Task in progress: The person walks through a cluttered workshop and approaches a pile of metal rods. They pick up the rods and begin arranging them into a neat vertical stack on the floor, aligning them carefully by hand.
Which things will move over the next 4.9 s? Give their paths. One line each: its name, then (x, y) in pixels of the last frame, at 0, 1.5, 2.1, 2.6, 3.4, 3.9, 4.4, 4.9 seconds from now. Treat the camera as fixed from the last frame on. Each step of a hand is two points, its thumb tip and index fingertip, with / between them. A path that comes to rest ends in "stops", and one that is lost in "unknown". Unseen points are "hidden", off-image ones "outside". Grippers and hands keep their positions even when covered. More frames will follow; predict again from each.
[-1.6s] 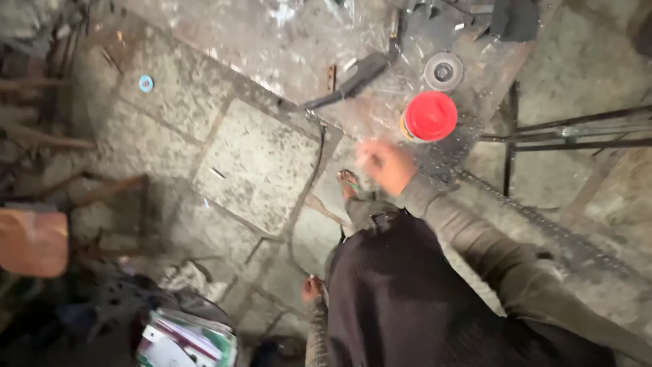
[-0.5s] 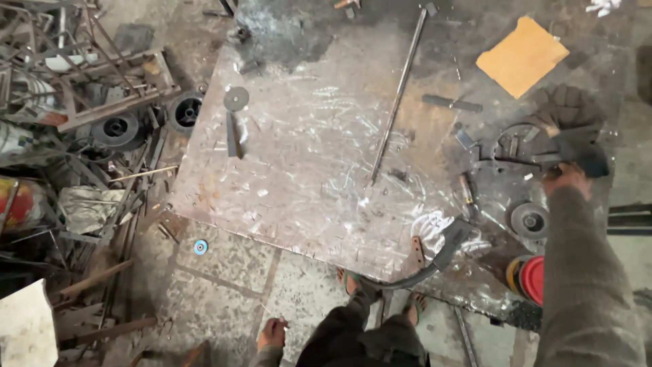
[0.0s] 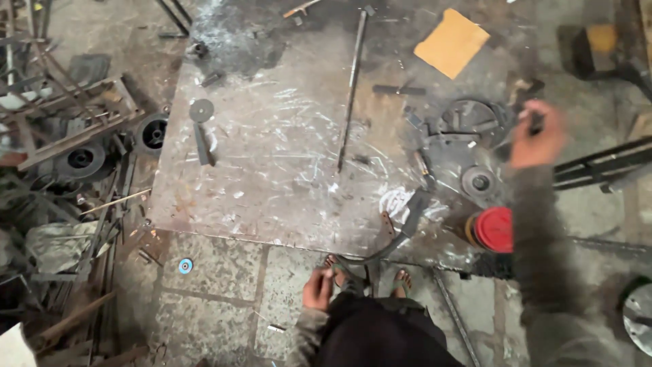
dark work gloves: (524, 110) (450, 275) (455, 282) (406, 282) (326, 323) (260, 301) (183, 291) (147, 163)
left hand: (330, 275)/(333, 276) (405, 256)/(403, 243) (408, 268)/(407, 254) (389, 283)/(389, 280) (348, 297)/(342, 273) (294, 279)/(294, 271) (226, 314)/(228, 299) (133, 293)/(140, 294)
right hand: (529, 118)/(529, 111) (437, 271)/(441, 265) (437, 270)/(441, 265) (397, 300)/(399, 293) (347, 357)/(346, 351) (273, 329)/(265, 309) (209, 290)/(198, 281) (153, 202)/(153, 187)

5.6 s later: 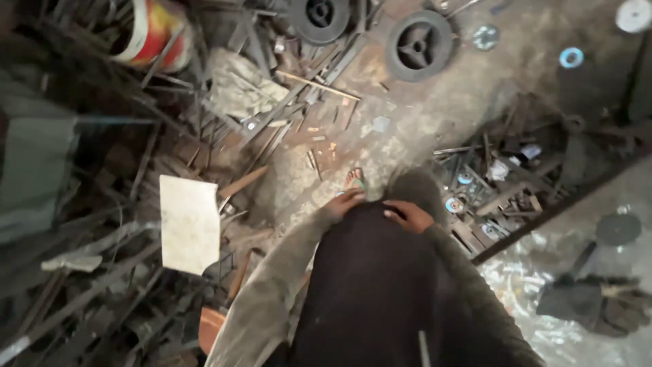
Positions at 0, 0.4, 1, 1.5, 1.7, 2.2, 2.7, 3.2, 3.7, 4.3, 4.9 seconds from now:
left hand: (357, 207)/(364, 199) (437, 103)/(443, 98) outside outside outside outside outside outside outside outside outside
right hand: (386, 215)/(385, 202) (453, 103)/(450, 101) outside outside outside outside outside outside outside outside outside

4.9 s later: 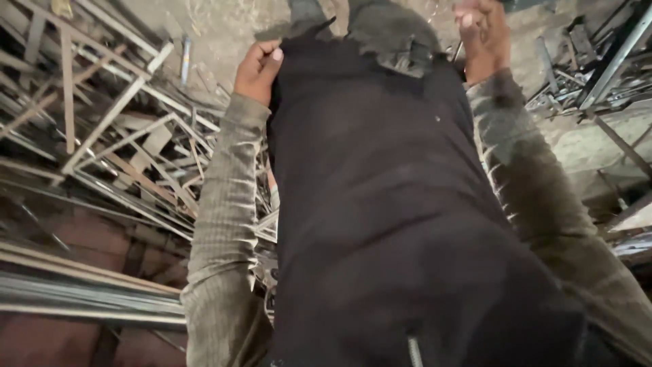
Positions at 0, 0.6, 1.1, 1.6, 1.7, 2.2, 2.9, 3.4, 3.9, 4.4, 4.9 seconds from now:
left hand: (275, 53)/(277, 49) (301, 37)/(310, 26) outside (337, 9)/(337, 2) outside outside outside outside outside unknown
right hand: (466, 26)/(464, 18) (447, 72)/(444, 69) (457, 66)/(456, 55) (443, 24)/(445, 11) (437, 16)/(443, 1) outside outside unknown

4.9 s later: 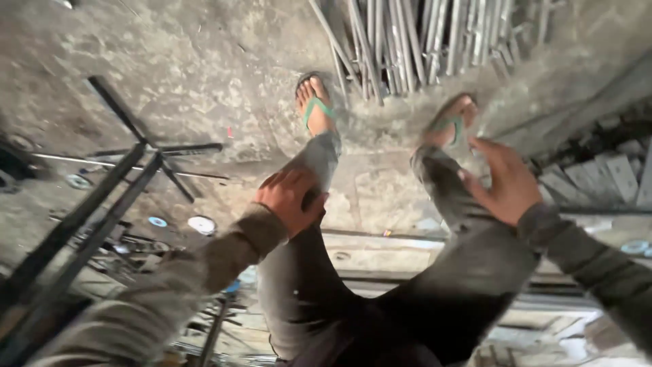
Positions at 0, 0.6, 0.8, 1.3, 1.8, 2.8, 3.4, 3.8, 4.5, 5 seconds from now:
bunch of steel rods: (332, 39) (320, 2) (316, 6) (318, 30) outside outside outside outside outside outside
steel rod: hidden hidden hidden (403, 7) outside outside outside outside outside outside
left hand: (324, 199)/(315, 179) outside/(313, 0) (322, 1)/(312, 3) outside outside outside outside outside outside outside
right hand: (467, 174)/(478, 134) (400, 23)/outside (399, 16)/outside (394, 5)/(402, 10) (402, 27)/(417, 13) (406, 12)/outside (411, 9)/outside (403, 12)/outside (397, 9)/outside (395, 15)/outside

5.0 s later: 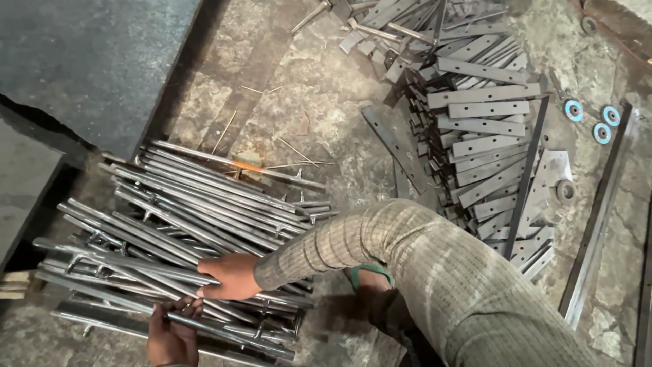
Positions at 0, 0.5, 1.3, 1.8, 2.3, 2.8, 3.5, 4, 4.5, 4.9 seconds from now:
bunch of steel rods: (163, 313) (159, 308) (123, 319) (187, 292) (147, 323) outside outside outside outside outside
steel rod: (171, 271) (166, 276) (160, 272) (157, 282) (154, 292) (142, 346) hidden hidden hidden hidden
steel rod: hidden hidden hidden hidden hidden hidden hidden hidden (163, 344) outside
left hand: (154, 307)/(173, 303) (156, 303)/(170, 295) (152, 316)/(126, 326) (188, 319)/(184, 321) (112, 326)/(129, 308) outside outside outside outside outside
right hand: (202, 297)/(207, 276) (198, 303)/(203, 283) (214, 283)/(214, 269) (216, 241)/(198, 237) (182, 312)/(192, 302) (161, 353)/(158, 340) outside outside (161, 348)/(147, 338) outside

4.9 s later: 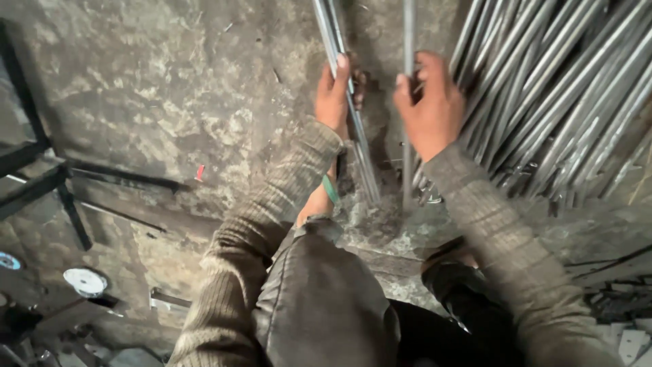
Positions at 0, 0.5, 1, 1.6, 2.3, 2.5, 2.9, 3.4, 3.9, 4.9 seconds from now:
bunch of steel rods: (344, 87) (348, 90) (352, 95) (353, 94) (357, 102) (348, 91) (343, 89) (347, 92) (343, 95) (351, 103)
steel rod: (409, 82) (350, 96) (355, 100) hidden hidden hidden hidden hidden hidden hidden
steel rod: hidden hidden (507, 84) (369, 89) (373, 97) hidden hidden hidden hidden hidden
steel rod: hidden hidden hidden hidden hidden hidden (492, 89) (365, 98) (352, 99) hidden
steel rod: hidden hidden hidden hidden hidden hidden hidden hidden (498, 83) (374, 91)
left hand: (342, 59)/(354, 63) (358, 75)/(355, 82) (359, 76)/(357, 83) (344, 75)/(363, 83) (349, 78)/(379, 75) (355, 80)/(363, 74) (353, 83)/(360, 72) (337, 75)/(356, 78) (349, 84)/(357, 76) (342, 78)/(360, 75)
right hand: (399, 81)/(420, 60) (472, 58)/(503, 40) (512, 59)/(538, 51) (355, 115)/(362, 90) (373, 111)/(381, 86) (409, 97)/(420, 80) (494, 70)/(513, 68) (355, 93)/(368, 74) (491, 63)/(524, 49) (371, 81)/(380, 57)

